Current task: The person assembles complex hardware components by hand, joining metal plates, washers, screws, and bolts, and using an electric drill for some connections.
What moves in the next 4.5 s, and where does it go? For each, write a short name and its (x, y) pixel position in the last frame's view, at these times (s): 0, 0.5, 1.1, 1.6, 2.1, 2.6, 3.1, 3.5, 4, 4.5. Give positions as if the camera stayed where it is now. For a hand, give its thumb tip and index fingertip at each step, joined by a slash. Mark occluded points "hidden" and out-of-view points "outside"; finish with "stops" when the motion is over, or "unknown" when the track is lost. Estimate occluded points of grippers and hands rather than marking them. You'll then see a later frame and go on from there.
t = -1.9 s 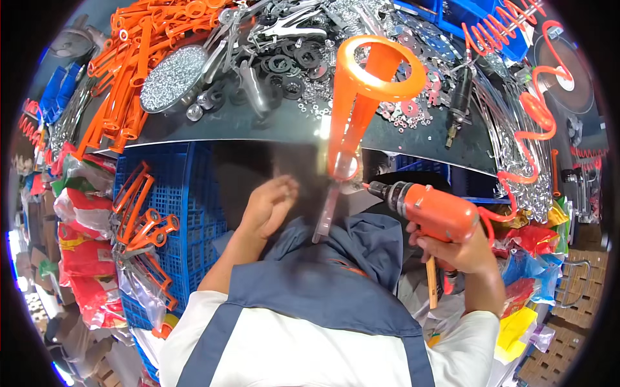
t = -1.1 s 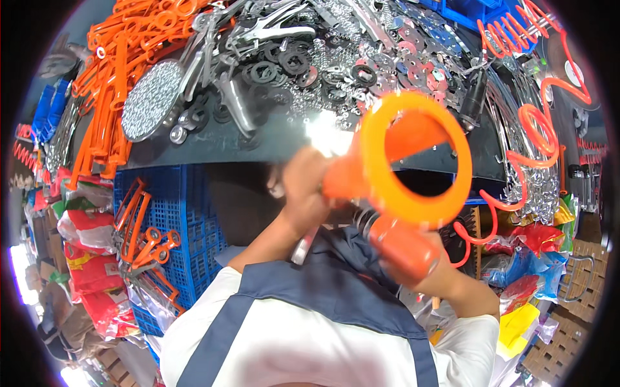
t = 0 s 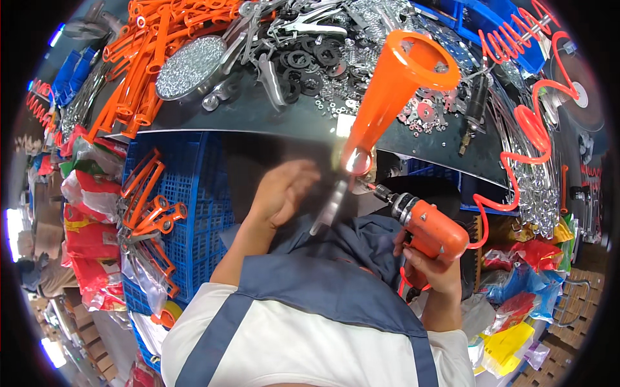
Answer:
orange pneumatic drill: (435, 230) (413, 233) (411, 232) (435, 194) (418, 161) (405, 152) (483, 156) (493, 156) stops
orange caulking gun with silver handle: (372, 126) (372, 126) (372, 126) (379, 133) (392, 142) (388, 134) (358, 129) (363, 130) (361, 122) (191, 150)
left hand: (297, 164)/(309, 163) (308, 186)/(314, 184) (322, 194)/(321, 200) (361, 181)/(351, 146) (368, 181)/(358, 149) (370, 178)/(357, 145) (203, 57)/(184, 40) (372, 162)/(389, 119) (380, 139)/(369, 121) (130, 138)/(179, 111)
right hand: (406, 248)/(411, 218) (383, 264)/(382, 222) (388, 255)/(386, 232) (419, 228)/(415, 195) (426, 203)/(413, 174) (423, 194)/(408, 166) (493, 168)/(493, 157) (382, 197)/(382, 180) (342, 182)/(324, 179) (373, 228)/(365, 230)

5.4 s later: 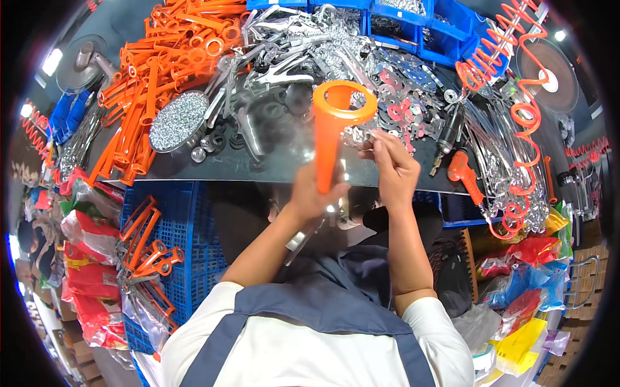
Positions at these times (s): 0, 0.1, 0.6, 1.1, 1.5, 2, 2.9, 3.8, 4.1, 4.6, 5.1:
orange caulking gun with silver handle: (326, 160) (324, 159) (326, 155) (310, 159) (315, 162) (326, 153) (326, 158) (227, 199) (173, 212) (164, 290) (163, 284)
black pneumatic screwdriver: (450, 130) (450, 130) (450, 130) (445, 133) (415, 136) (465, 63) (401, 12) (436, 137) stops
silver trigger handle: (250, 135) (250, 135) (250, 135) (250, 135) (250, 135) (250, 135) (250, 135) (250, 135) (250, 135) (269, 121) (291, 106)
left hand: (347, 186)/(337, 174) (347, 187)/(338, 175) (349, 183)/(338, 173) (333, 174)/(329, 166) (343, 177)/(335, 168) (347, 173)/(336, 165) (346, 179)/(337, 167) (187, 208)/(229, 173) (184, 233)/(162, 210) (147, 297)/(145, 286) (137, 285)/(125, 278)
right hand: (373, 147)/(371, 134) (371, 145)/(369, 129) (447, 109)/(472, 104) (426, 131)/(436, 123) (390, 137)/(400, 128) (427, 55)/(433, 43) outside (312, 200)/(304, 181) (283, 183)/(284, 162) (247, 129)/(246, 116) (298, 91)/(291, 85)

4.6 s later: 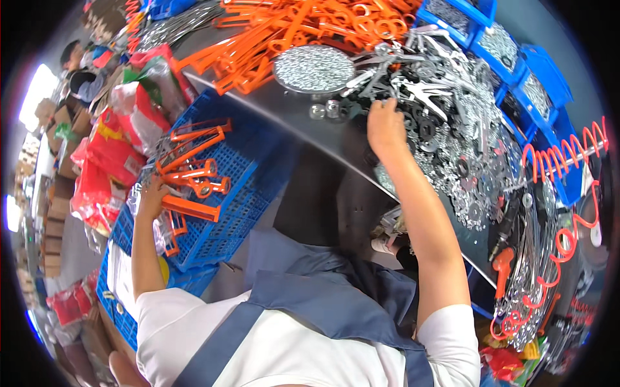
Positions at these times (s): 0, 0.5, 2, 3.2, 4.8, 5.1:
silver trigger handle: (404, 129) (431, 132) (342, 207) (379, 214) (372, 233) (380, 235)
left hand: (162, 204)/(167, 193) (157, 186)/(149, 174) (354, 216)/(358, 184) (379, 218)/(377, 205) (371, 216)/(372, 207) (382, 220)/(383, 210)
right hand: (371, 119)/(376, 107) (445, 125)/(439, 114) (415, 172)/(418, 168) (388, 230)/(395, 218) (493, 219)/(494, 220) (449, 248)/(452, 244)

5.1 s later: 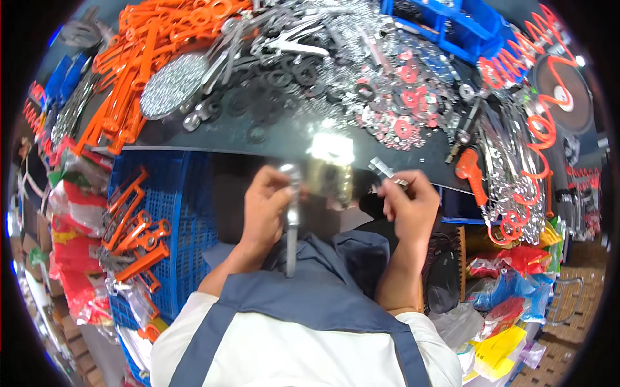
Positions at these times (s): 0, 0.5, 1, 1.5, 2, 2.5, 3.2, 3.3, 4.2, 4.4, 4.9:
silver trigger handle: (293, 208) (293, 208) (272, 209) (282, 208) (281, 191) (228, 176) (270, 206) (269, 211) (261, 176) (304, 170) (320, 197)
hooked steel plunger rod: hidden hidden hidden hidden (415, 173) (303, 193) hidden hidden (326, 218) (348, 224) (366, 235)
small metal release plate: (384, 170) (297, 190) (270, 170) (288, 176) (285, 167) hidden hidden hidden hidden hidden hidden
left hand: (292, 191)/(288, 180) (297, 194)/(294, 187) (277, 209)/(266, 166) (282, 211)/(284, 167) (288, 186)/(279, 149) (259, 188)/(248, 160) (247, 237)/(248, 209) (238, 237)/(238, 193) (289, 183)/(295, 151) (333, 186)/(336, 169) (353, 210)/(358, 200)
right hand: (385, 184)/(388, 178) (312, 216)/(304, 195) (335, 201)/(336, 179) (494, 174)/(498, 179) (408, 206)/(405, 190) (352, 224)/(325, 207) (321, 211)/(317, 194) (316, 215)/(313, 194) (385, 144)/(385, 136) (362, 175)/(364, 164) (381, 209)/(391, 188)

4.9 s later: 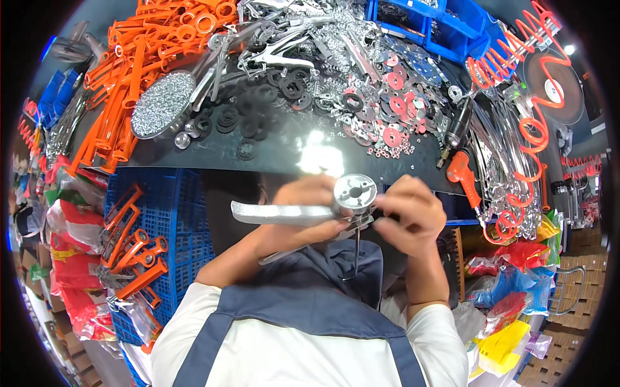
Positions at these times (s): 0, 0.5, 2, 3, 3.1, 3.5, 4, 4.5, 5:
silver trigger handle: (310, 213) (295, 223) (313, 240) (320, 227) (318, 226) (319, 223) (318, 226) (322, 231) (322, 231)
hooked steel plunger rod: (357, 248) (342, 253) hidden hidden hidden hidden hidden hidden hidden
black ring washer: (353, 101) (353, 101) (353, 101) (344, 98) (350, 99) (344, 127) (335, 160) (328, 190) (328, 190)
left hand: (343, 224)/(347, 213) (324, 232)/(325, 225) (336, 231)/(350, 206) (341, 225)/(334, 191) (335, 229)/(335, 192) (317, 212)/(323, 200) (314, 207)/(320, 200) (152, 104)/(147, 96) (107, 49)/(114, 52)
right hand: (371, 221)/(379, 200) (373, 166)/(372, 167) (362, 217)/(343, 214) (355, 96)/(355, 99) (360, 109)/(357, 111) (326, 178)/(329, 172) (334, 175)/(344, 177) (404, 139)/(408, 131) (410, 147)/(409, 146)

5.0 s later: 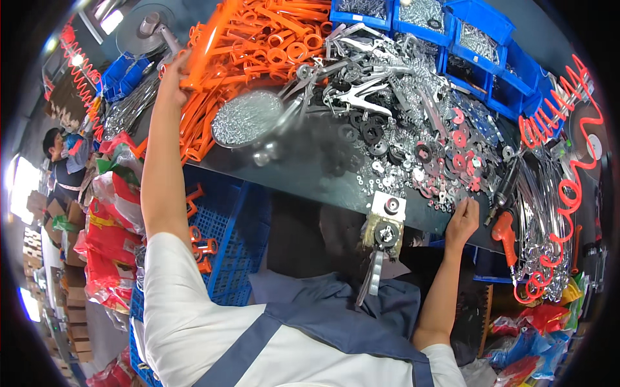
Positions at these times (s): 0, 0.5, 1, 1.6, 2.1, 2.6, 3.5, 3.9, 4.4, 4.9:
orange pneumatic drill: (504, 230) (504, 230) (504, 230) (504, 230) (504, 230) (504, 230) (502, 223) (509, 219) (481, 285) (450, 287)
orange caulking gun frame: (207, 46) (424, 179) (419, 165) (385, 186) (387, 191) (396, 196) (379, 180) stops
round metal plate with holes: hidden (464, 204) (435, 212) (418, 241) (384, 233) (391, 234) (385, 237) stops
left hand: (189, 50)/(196, 56) (392, 239)/(389, 190) (379, 235)/(387, 196) (379, 253)/(382, 224) (377, 252)/(374, 223) (376, 254)/(380, 233) (253, 117)/(250, 110) (202, 90)/(205, 87) (327, 223)/(329, 219) (354, 253)/(356, 249)
right hand: (462, 201)/(461, 200) (478, 193)/(462, 179) (429, 220)/(421, 193) (427, 235)/(419, 238) (388, 231)/(392, 241) (386, 241)/(396, 242) (505, 234)/(508, 217) (505, 231)/(512, 220) (473, 312)/(455, 273) (423, 311)/(420, 278)

